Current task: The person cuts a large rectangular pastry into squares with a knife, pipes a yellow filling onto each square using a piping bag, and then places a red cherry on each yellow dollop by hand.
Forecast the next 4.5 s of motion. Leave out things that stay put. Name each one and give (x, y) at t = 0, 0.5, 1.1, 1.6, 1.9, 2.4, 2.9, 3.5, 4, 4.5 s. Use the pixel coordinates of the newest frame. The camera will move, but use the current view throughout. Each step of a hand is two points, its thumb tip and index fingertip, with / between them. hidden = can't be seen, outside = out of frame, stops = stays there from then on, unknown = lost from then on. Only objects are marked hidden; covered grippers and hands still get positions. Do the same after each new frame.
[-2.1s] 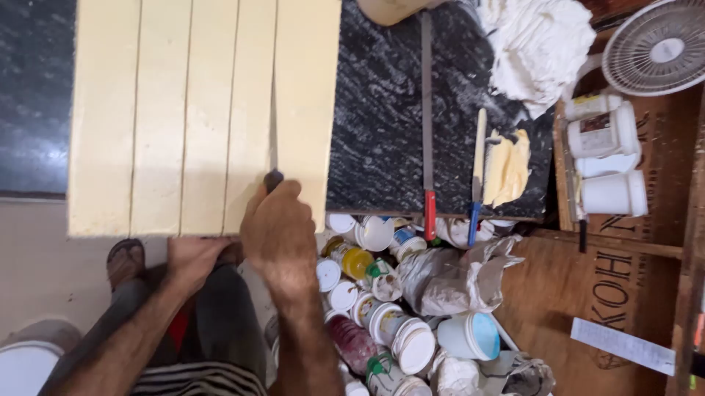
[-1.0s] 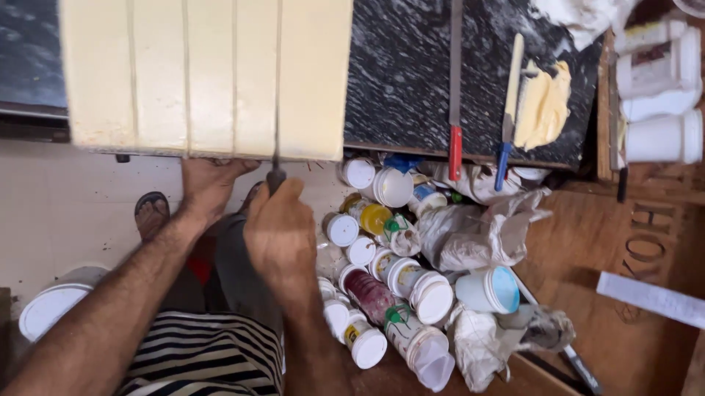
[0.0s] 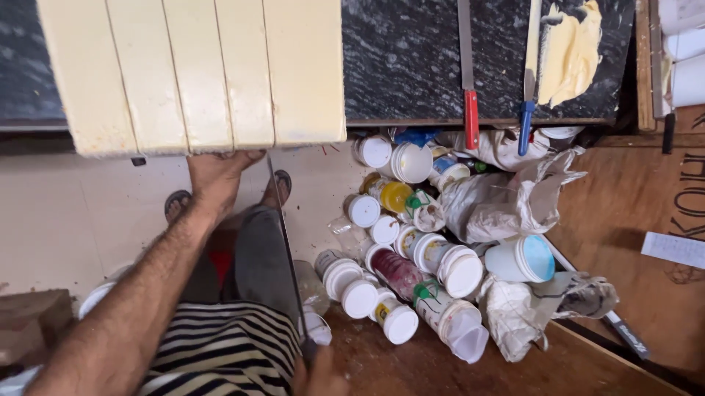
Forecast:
long knife with dark handle: (291, 270) (351, 43) outside outside outside (291, 22) (294, 64) (291, 134) (288, 140) (289, 191)
left hand: (254, 145)/(248, 133) (275, 179)/(271, 174) (276, 188)/(273, 178) (272, 189)/(265, 176) (268, 192)/(264, 182) (267, 183)/(258, 175) (267, 175)/(263, 160) (265, 159)/(261, 151) (263, 158)/(261, 155) (264, 153)/(259, 143)
right hand: (302, 338)/(329, 323) (326, 172)/(349, 149) (278, 37)/(295, 61) (276, 34)/(295, 52) (278, 35)/(298, 59) (283, 109)/(304, 129) (285, 136)/(309, 145) (284, 200)/(301, 203) (283, 212)/(301, 208) (279, 237)/(297, 236)

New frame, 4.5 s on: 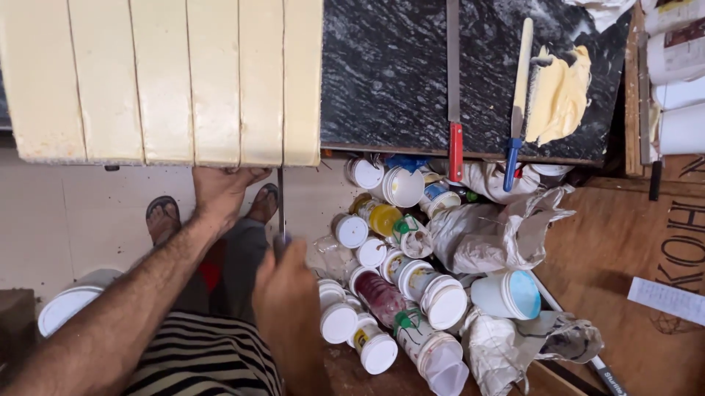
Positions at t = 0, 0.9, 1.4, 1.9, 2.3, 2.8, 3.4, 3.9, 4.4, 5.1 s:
large rectangular cream-frosted pastry: (165, 44) (207, 19) (261, 58) (235, 37) (183, 23) (166, 0) outside stops
long knife with dark handle: (281, 198) hidden hidden hidden (416, 131) (325, 20) outside outside outside outside
left hand: (261, 160)/(256, 150) (269, 194)/(273, 177) (131, 181)/(137, 139) (211, 196)/(208, 156) (185, 191)/(170, 150) (269, 177)/(266, 165) (265, 164)/(261, 152) (265, 166)/(263, 155) (269, 178)/(268, 169) (267, 174)/(260, 159)

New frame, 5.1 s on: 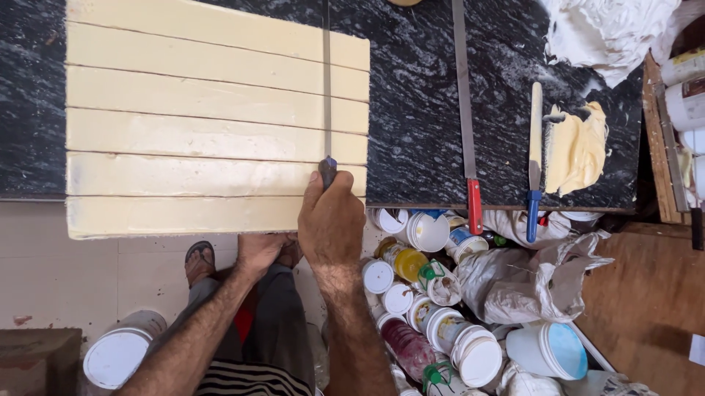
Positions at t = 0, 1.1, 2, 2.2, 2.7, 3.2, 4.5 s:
long knife with dark handle: (327, 88) (318, 180) (318, 215) (317, 244) (312, 257) (311, 265) (128, 75)
left hand: (293, 228)/(287, 214) (292, 224)/(285, 213) (292, 227)/(281, 212) (294, 225)/(282, 212) (293, 221)/(280, 205) (299, 218)/(287, 205) (195, 234)/(192, 219)
right hand: (312, 174)/(328, 187) (309, 240)/(327, 250) (309, 279)/(323, 282) (309, 297)/(323, 297) (301, 306)/(316, 306) (302, 319)/(320, 315) (121, 185)/(151, 203)

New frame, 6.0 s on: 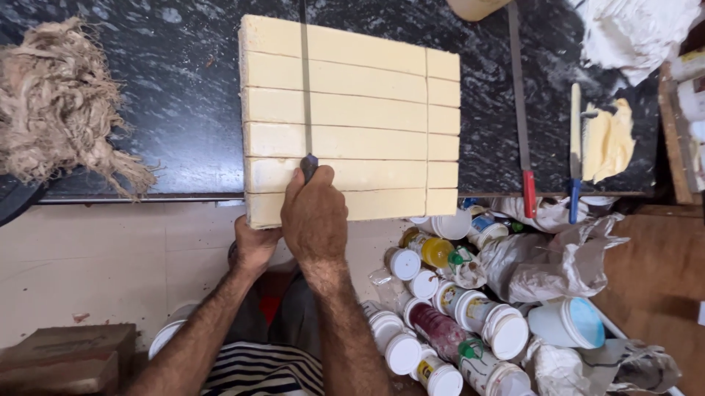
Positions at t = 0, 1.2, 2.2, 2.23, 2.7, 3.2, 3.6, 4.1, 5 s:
long knife with dark handle: (306, 93) (297, 199) (298, 255) (298, 257) (296, 281) (316, 223) (338, 158) (349, 151) (439, 110)
left hand: (289, 223)/(283, 208) (287, 213)/(282, 202) (289, 210)/(285, 207) (289, 212)/(285, 207) (287, 206)/(285, 203) (303, 210)/(297, 200) (306, 213)/(300, 214) (308, 208)/(302, 203) (300, 210)/(299, 205)
right hand: (295, 173)/(310, 187) (288, 260)/(304, 264) (285, 295)/(301, 295) (285, 298)/(302, 299) (285, 335)/(306, 332) unknown

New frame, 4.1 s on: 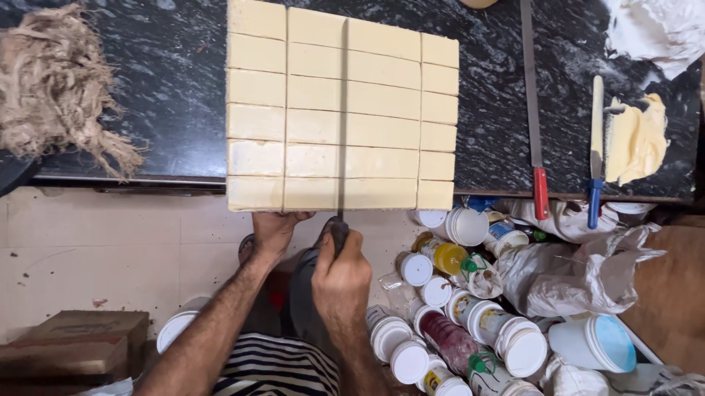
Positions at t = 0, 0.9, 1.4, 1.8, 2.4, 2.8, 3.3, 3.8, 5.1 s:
long knife with dark handle: (343, 148) (434, 107) (347, 76) (345, 67) (344, 73) (339, 88) (335, 156) (334, 234) hidden
left hand: (308, 206)/(302, 201) (302, 208)/(301, 203) (311, 226)/(305, 214) (311, 227)/(304, 209) (314, 223)/(309, 214) (315, 213)/(305, 195) (311, 195)/(306, 185) (315, 194)/(304, 179) (325, 194)/(322, 184)
right hand: (330, 237)/(341, 238) (391, 212)/(397, 212) (329, 160)/(341, 175) (331, 151)/(344, 167) (330, 149)/(343, 165) (324, 159)/(344, 172) (322, 216)/(337, 222) (323, 288)/(339, 295) unknown

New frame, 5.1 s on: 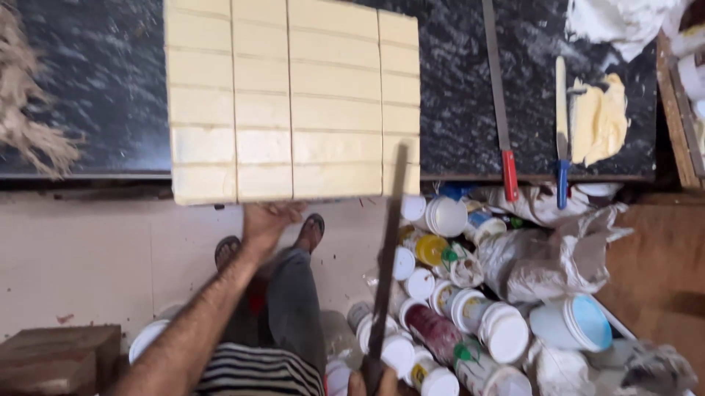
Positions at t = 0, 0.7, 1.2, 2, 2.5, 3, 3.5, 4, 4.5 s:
large rectangular cream-frosted pastry: (295, 96) (295, 96) (295, 96) (295, 96) (295, 96) (295, 96) (295, 96) (295, 96) (271, 150)
long knife with dark handle: hidden (337, 90) (337, 95) (326, 181) (325, 207) (315, 217) (309, 255) (311, 285) hidden
left hand: (297, 210)/(294, 199) (305, 237)/(301, 227) (306, 237)/(296, 217) (299, 224)/(290, 211) (303, 223)/(297, 214) (300, 217)/(291, 207) (297, 211)/(286, 203) (297, 202)/(289, 194) (303, 233)/(283, 196)

